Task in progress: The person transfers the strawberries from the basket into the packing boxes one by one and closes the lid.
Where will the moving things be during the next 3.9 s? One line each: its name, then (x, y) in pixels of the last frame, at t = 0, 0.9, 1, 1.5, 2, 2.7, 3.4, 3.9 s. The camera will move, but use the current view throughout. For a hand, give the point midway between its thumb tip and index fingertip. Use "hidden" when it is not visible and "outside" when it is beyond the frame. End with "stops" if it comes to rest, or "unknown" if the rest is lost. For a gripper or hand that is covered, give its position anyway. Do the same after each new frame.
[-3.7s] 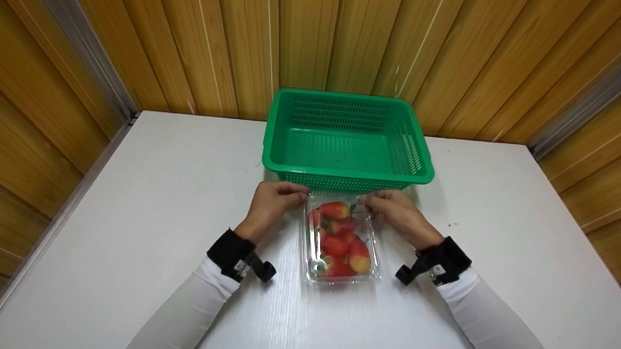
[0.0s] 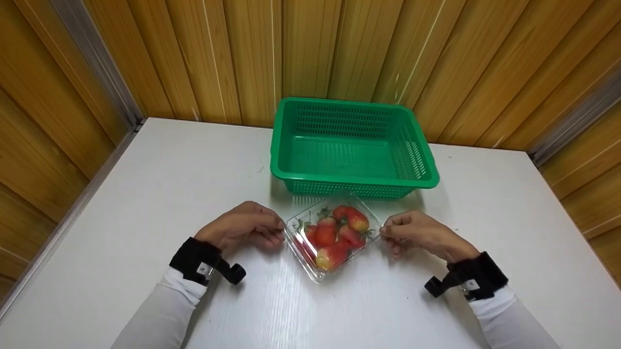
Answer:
clear plastic clamshell box of strawberries: (333, 237) (332, 229) (332, 229) (334, 225) stops
left hand: (288, 233) (292, 212) (294, 213) (297, 221) (297, 235) (300, 246) stops
right hand: (388, 240) (383, 260) (383, 260) (383, 254) stops

